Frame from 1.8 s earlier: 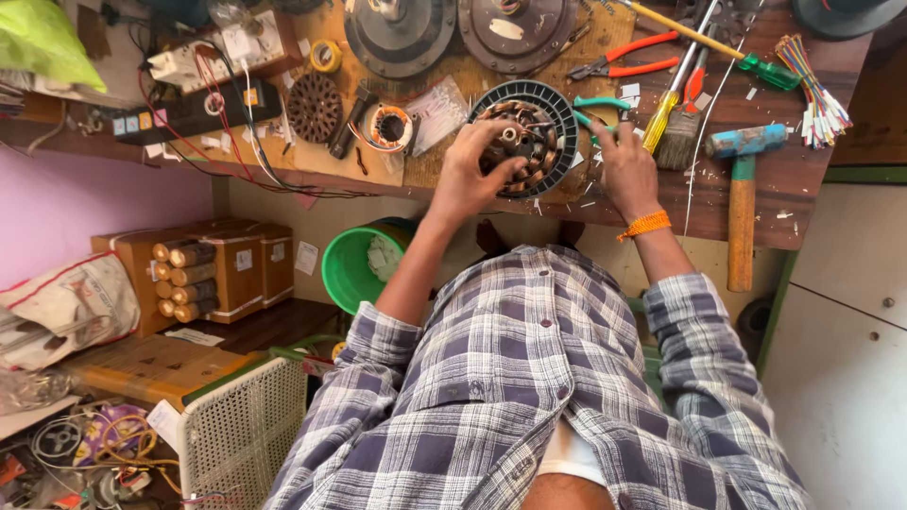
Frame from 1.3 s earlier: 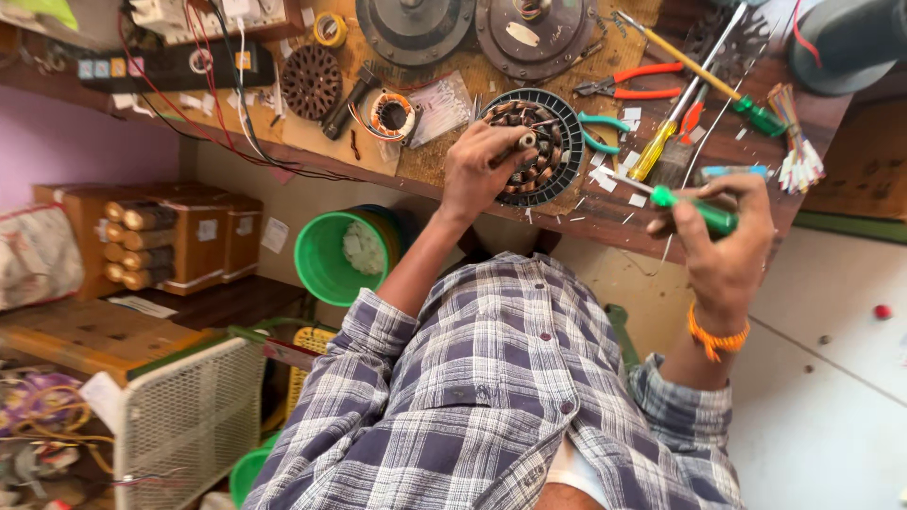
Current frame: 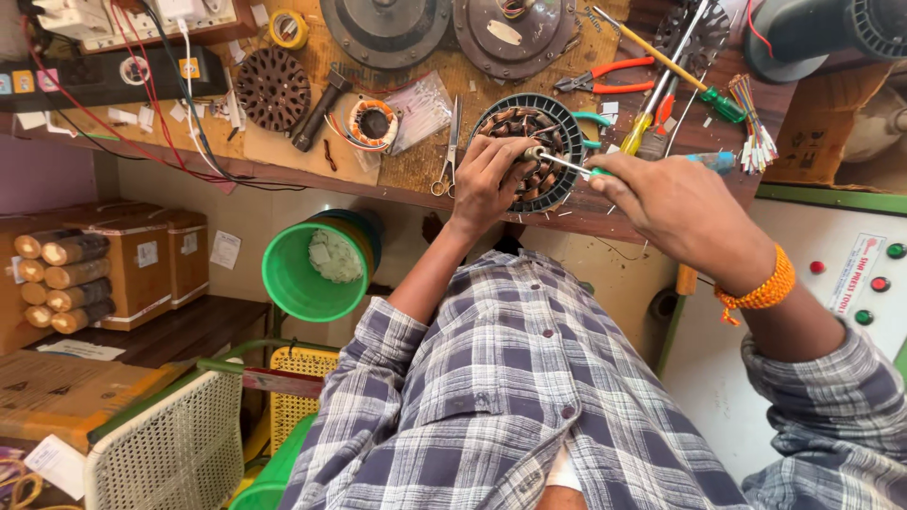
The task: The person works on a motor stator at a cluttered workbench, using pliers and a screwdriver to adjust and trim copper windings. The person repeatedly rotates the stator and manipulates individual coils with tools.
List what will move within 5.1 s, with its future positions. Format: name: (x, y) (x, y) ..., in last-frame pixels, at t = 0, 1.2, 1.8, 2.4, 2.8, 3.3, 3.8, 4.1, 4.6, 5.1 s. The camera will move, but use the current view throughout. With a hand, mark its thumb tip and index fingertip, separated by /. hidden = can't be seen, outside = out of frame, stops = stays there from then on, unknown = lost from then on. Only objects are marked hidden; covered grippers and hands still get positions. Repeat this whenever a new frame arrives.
short green-handled screwdriver: (592, 174) (589, 170) (560, 149) (558, 144) (592, 186) (591, 156) (560, 150) (568, 154) (580, 155) (551, 137)
left hand: (530, 161)/(531, 139) (527, 151)/(525, 130) (523, 148)/(523, 127) (531, 146)/(531, 125) stops
right hand: (591, 184)/(588, 161) (591, 176)/(574, 152) (562, 149)/(578, 155) (575, 178)/(571, 139) (613, 180)/(587, 172) (588, 165)/(584, 139) (575, 164)/(590, 154) (567, 153)/(578, 153) (590, 161)/(569, 132) (562, 142)/(571, 144)

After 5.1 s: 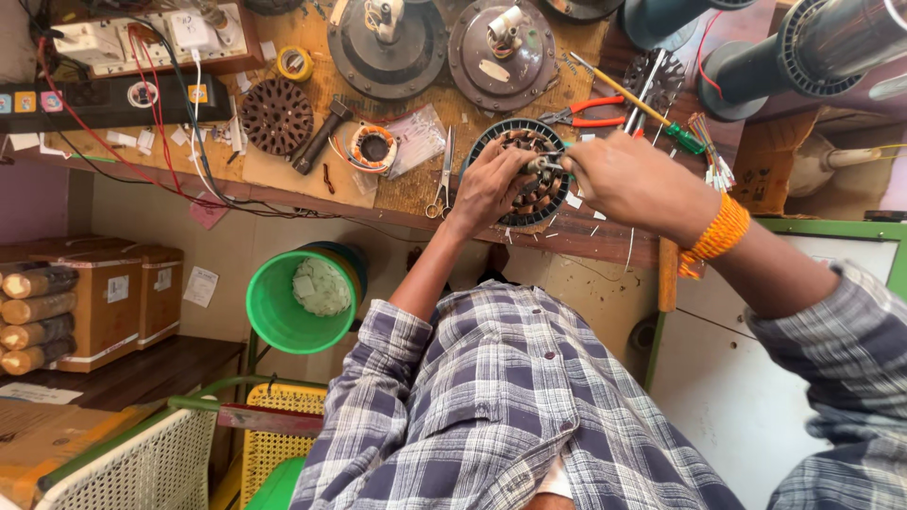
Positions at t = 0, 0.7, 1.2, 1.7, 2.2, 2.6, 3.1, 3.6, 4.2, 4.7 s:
short green-handled screwdriver: (558, 167) (574, 152) (584, 152) (590, 154) (572, 160) (573, 156) (575, 151) (565, 158) (563, 157) (569, 145)
left hand: (535, 177)/(536, 155) (549, 160)/(555, 144) (558, 153)/(560, 140) (552, 158)/(554, 143) (552, 156)/(554, 139) (551, 154)/(552, 136) (548, 152)/(550, 135) (541, 156)/(542, 138) (537, 150)/(542, 136) (538, 139)/(540, 126)
right hand: (569, 171)/(576, 173) (581, 154)/(579, 152) (582, 148)/(569, 143) (591, 146)/(574, 149) (592, 177)/(576, 153) (595, 169)/(576, 150) (596, 180)/(582, 143) (583, 185)/(572, 150) (586, 193)/(571, 146) (584, 145)/(565, 119)

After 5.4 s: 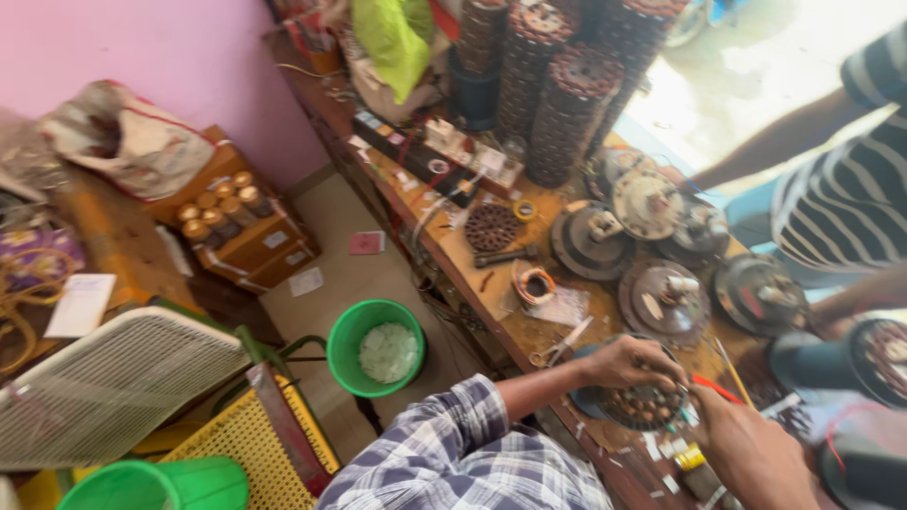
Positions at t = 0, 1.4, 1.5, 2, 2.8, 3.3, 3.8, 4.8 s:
short green-handled screwdriver: (690, 404) (735, 467) (708, 434) (691, 417) (692, 410) (682, 415) (665, 437) (676, 457)
left hand: (671, 388)/(682, 379) (665, 412)/(686, 393) (669, 414)/(683, 399) (668, 418)/(679, 404) (669, 417)/(690, 404) (663, 410)/(677, 401) (655, 403)/(668, 400) (645, 391)/(661, 387)
right hand: (693, 426)/(694, 388) (724, 472)/(721, 433) (718, 460)/(709, 421) (702, 439)/(700, 419) (710, 443)/(704, 416) (688, 441)/(688, 415) (658, 433)/(669, 416) (689, 460)/(668, 444)

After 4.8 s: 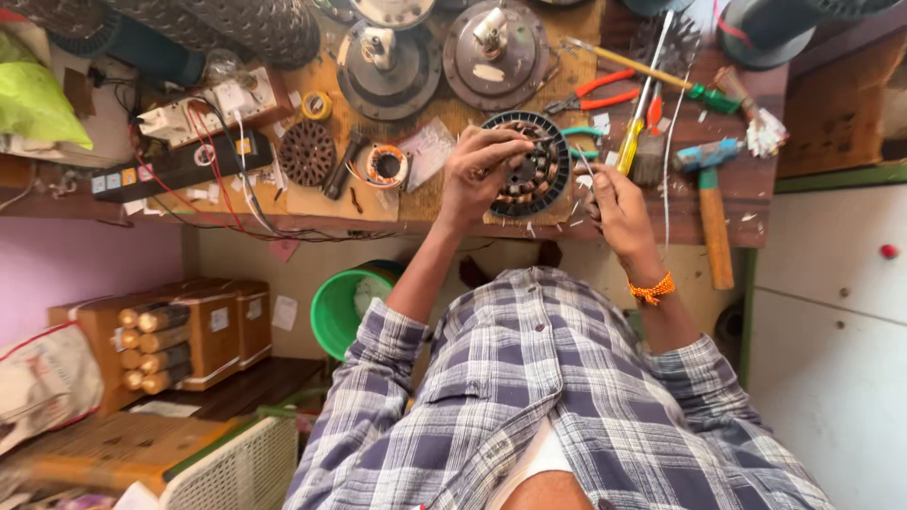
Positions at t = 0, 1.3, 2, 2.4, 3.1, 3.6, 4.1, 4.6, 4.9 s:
red-handled pliers: (594, 93) (594, 93) (597, 87) (596, 86) (588, 165) (582, 200) (597, 192) (580, 174) (572, 174)
left hand: (518, 158)/(524, 142) (500, 159)/(502, 139) (518, 194)/(503, 174) (503, 185)/(509, 168) (581, 189)/(607, 205) (579, 218)/(581, 240) (511, 192)/(476, 163) (518, 194)/(493, 166) (518, 193)/(493, 167)
right hand: (599, 168)/(579, 171) (609, 148)/(599, 146) (604, 115)/(586, 94) (605, 86)/(587, 72) (617, 167)/(618, 132) (601, 239)/(565, 184) (636, 218)/(599, 185) (632, 182)/(607, 185) (610, 183)/(608, 186)

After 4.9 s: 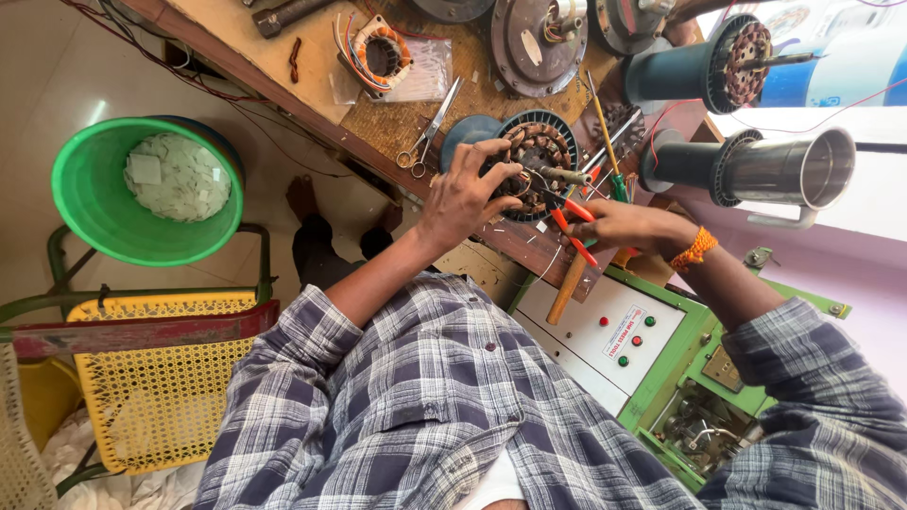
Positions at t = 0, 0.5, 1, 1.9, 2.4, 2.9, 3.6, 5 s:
copper-wound motor stator with shaft: (534, 167) (529, 170) (522, 170) (531, 185) (517, 181) (506, 172) (511, 172) (512, 164)
short green-handled screwdriver: hidden hidden hidden (533, 188) (569, 235) (559, 212) (549, 186) (563, 196)
red-handled pliers: (568, 218) (561, 251) (570, 208) (556, 153) stops
left hand: (519, 205)/(516, 169) (515, 207)/(519, 170) (503, 184)/(500, 164) (570, 172)/(567, 159) (553, 160)/(545, 148) (539, 155)/(531, 141) (550, 154)/(544, 144) (525, 177)/(535, 155)
right hand: (569, 233)/(557, 230) (553, 271)/(555, 270) (555, 218)/(576, 200) (529, 196)/(544, 178) (562, 241)/(576, 220) (559, 221)/(566, 206) (568, 209)/(561, 200) (564, 213)/(565, 193)

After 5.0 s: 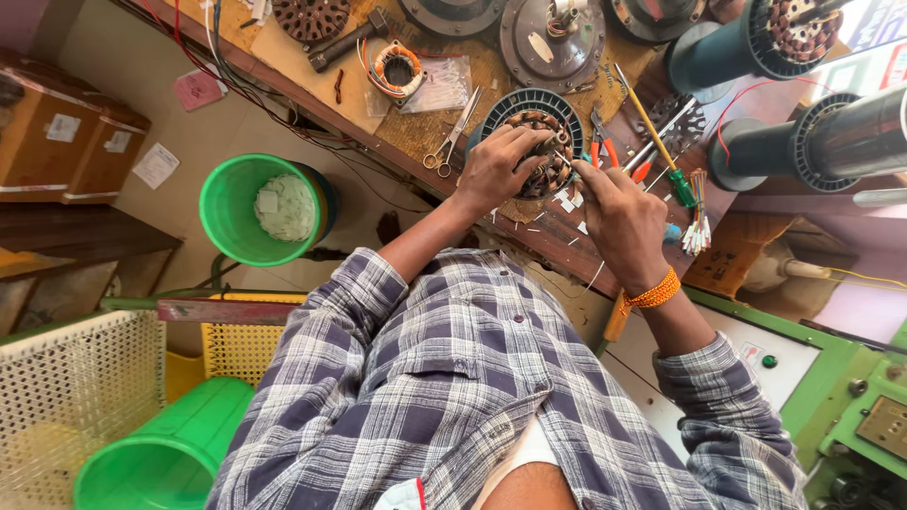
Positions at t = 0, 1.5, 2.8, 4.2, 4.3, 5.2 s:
copper-wound motor stator with shaft: (539, 153) (545, 148) (545, 151) (545, 154) (546, 154) (562, 163)
short green-handled screwdriver: (575, 167) (565, 155) (660, 145) hidden hidden (597, 177)
left hand: (544, 158)/(549, 133) (541, 160)/(557, 127) (536, 161)/(548, 125) (547, 158)/(563, 130) (548, 161)/(561, 132) (572, 116)/(571, 114)
right hand: (577, 184)/(575, 162) (569, 122)/(559, 106) (690, 154)/(648, 119) (595, 207)/(591, 216) (753, 231)/(725, 245) (574, 165)/(594, 141)

